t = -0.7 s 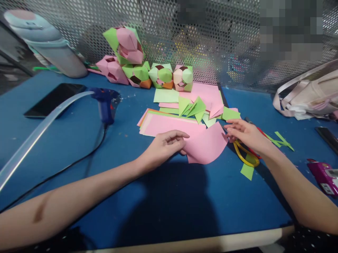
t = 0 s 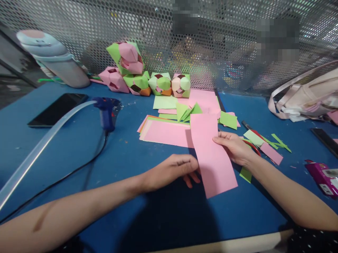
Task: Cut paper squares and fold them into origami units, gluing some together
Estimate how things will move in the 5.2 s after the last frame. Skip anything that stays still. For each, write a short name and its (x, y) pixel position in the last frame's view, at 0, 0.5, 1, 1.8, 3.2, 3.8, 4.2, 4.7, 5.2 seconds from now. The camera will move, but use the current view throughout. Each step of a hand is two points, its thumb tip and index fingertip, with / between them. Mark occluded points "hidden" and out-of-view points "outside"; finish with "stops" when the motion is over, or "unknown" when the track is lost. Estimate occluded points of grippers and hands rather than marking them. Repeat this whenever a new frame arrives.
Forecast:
pink paper sheet: (212, 155) (216, 162) (215, 174) (212, 179) (214, 181) stops
left hand: (201, 165)/(201, 174) (189, 149)/(188, 151) (183, 151)/(185, 152) (180, 154)/(184, 157) stops
right hand: (211, 140)/(211, 141) (210, 145)/(209, 147) (202, 154)/(197, 152) (203, 167)/(193, 166) (203, 170)/(197, 168) (202, 171)/(198, 169) stops

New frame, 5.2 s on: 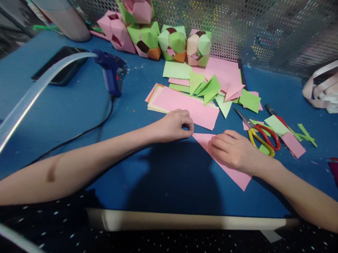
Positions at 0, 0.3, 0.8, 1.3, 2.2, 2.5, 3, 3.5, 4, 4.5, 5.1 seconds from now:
pink paper sheet: (226, 164) (225, 163) (224, 160) (222, 157) (227, 147) (220, 154) (223, 156) (231, 148) (231, 114) (215, 84) (224, 89)
red and yellow scissors: (258, 134) (258, 134) (258, 134) (258, 134) (258, 134) (258, 134) (258, 134) (258, 134) (259, 139) (259, 141) (261, 145)
left hand: (191, 132)/(191, 135) (191, 132)/(191, 135) (197, 139)/(199, 143) (203, 164)/(205, 151) (206, 163)/(210, 149) (206, 162)/(204, 152) (204, 151)/(197, 142) (202, 141)/(208, 131) (203, 124)/(198, 121) (201, 112)/(202, 103) (217, 114)/(218, 99)
right hand: (215, 151)/(210, 149) (218, 153)/(213, 152) (216, 155)/(216, 154) (216, 157)/(211, 150) (214, 154)/(204, 140) (230, 148)/(224, 135) (231, 146)/(226, 138) (252, 134)/(245, 130) (259, 139)/(257, 128) unknown

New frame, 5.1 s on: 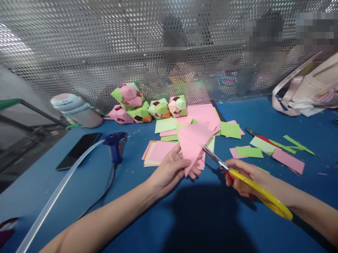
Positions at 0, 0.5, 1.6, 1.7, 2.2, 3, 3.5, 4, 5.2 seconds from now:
pink paper sheet: (194, 139) (201, 147) (199, 150) (199, 150) (198, 155) (202, 167) (202, 156) (202, 159) (208, 172)
red and yellow scissors: (242, 179) (242, 185) (239, 185) (238, 185) (236, 191) (233, 195) (231, 194) (232, 191) (240, 160)
folded pink paper triangle: hidden hidden hidden hidden hidden hidden (201, 184) (182, 154) (198, 129)
left hand: (195, 161)/(194, 147) (199, 173)/(198, 155) (200, 174)/(199, 155) (201, 173)/(199, 156) (198, 163)/(200, 165) (205, 174)/(207, 174) (207, 177)/(209, 178) (187, 153)/(187, 156) (208, 188)/(206, 175)
right hand: (230, 181)/(223, 172) (231, 187)/(227, 181) (227, 193)/(225, 179) (227, 193)/(225, 179) (225, 198)/(221, 180) (220, 203)/(218, 183) (221, 202)/(218, 183) (223, 202)/(220, 180) (239, 163)/(236, 151)

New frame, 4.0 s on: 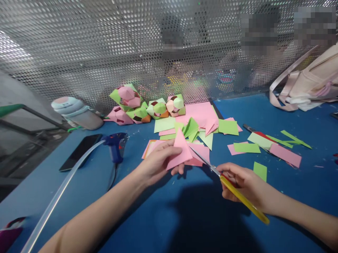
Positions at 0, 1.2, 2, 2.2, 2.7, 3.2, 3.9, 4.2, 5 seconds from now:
pink paper sheet: (199, 155) (206, 168) (203, 163) (212, 169) (218, 185) (216, 187) (217, 189) stops
red and yellow scissors: (229, 185) (238, 156) (244, 155) stops
folded pink paper triangle: (180, 152) (196, 126) stops
left hand: (184, 150)/(184, 152) (206, 184)/(204, 171) (196, 155)/(196, 141) (203, 162)/(201, 151) (199, 174)/(200, 172) (196, 175)/(198, 177) (196, 176)/(198, 179) stops
right hand: (220, 195)/(217, 175) (237, 158)/(234, 147) (218, 170)/(216, 151) (218, 162)/(214, 154) (216, 169)/(212, 171) (219, 183)/(209, 181) (219, 190)/(211, 188) (219, 190)/(212, 189) (218, 192)/(213, 191)

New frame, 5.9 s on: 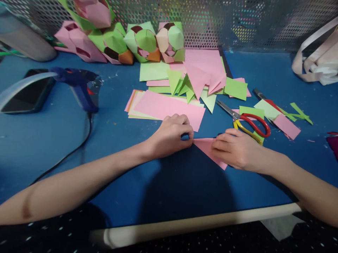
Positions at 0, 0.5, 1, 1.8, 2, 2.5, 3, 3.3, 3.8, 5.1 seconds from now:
pink paper sheet: (213, 151) (212, 146) (217, 146) (217, 150) (220, 151) (220, 148) (192, 97) (180, 86) (192, 98) (198, 110)
red and yellow scissors: (245, 122) (245, 122) (245, 122) (245, 122) (245, 122) (241, 124) (248, 125) (255, 125) (243, 146) (245, 147)
left hand: (191, 138)/(191, 139) (200, 156)/(202, 152) (206, 165)/(211, 150) (209, 156)/(202, 145) (212, 151)/(208, 141) (211, 150)/(208, 144) (193, 109)/(189, 103) (184, 98)/(178, 95) (196, 109)/(194, 98) (204, 118)/(202, 112)
right hand: (217, 156)/(213, 154) (217, 157)/(209, 152) (221, 161)/(212, 149) (231, 150)/(225, 138) (236, 142)/(231, 131) (249, 132)/(245, 122) unknown

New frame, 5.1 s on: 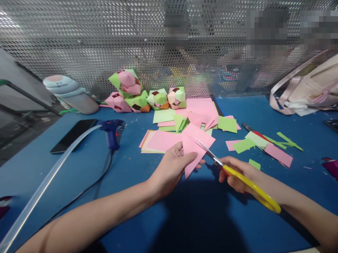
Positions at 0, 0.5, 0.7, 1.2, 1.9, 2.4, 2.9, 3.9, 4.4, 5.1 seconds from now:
pink paper sheet: (195, 146) (196, 145) (191, 140) (192, 140) (193, 146) (194, 146) (195, 148) (198, 155) (201, 160) (203, 165)
red and yellow scissors: (238, 175) (237, 178) (233, 180) (233, 180) (237, 177) (237, 177) (235, 178) (231, 183) (232, 185) (231, 187)
left hand: (200, 152)/(199, 147) (201, 153)/(199, 148) (196, 149)/(196, 148) (197, 151)/(196, 149) (198, 153)/(199, 148) (199, 155)/(200, 150) (199, 155)/(199, 151) (197, 149)/(202, 154) (199, 153)/(207, 156) (204, 159)/(211, 164)
right hand: (223, 173)/(217, 168) (223, 177)/(217, 166) (220, 192)/(217, 163) (221, 190)/(218, 162) (231, 176)/(219, 176) (226, 180)/(220, 178) (222, 179)/(218, 173) (217, 188)/(217, 177) (216, 189)/(216, 181) (216, 190)/(213, 182)

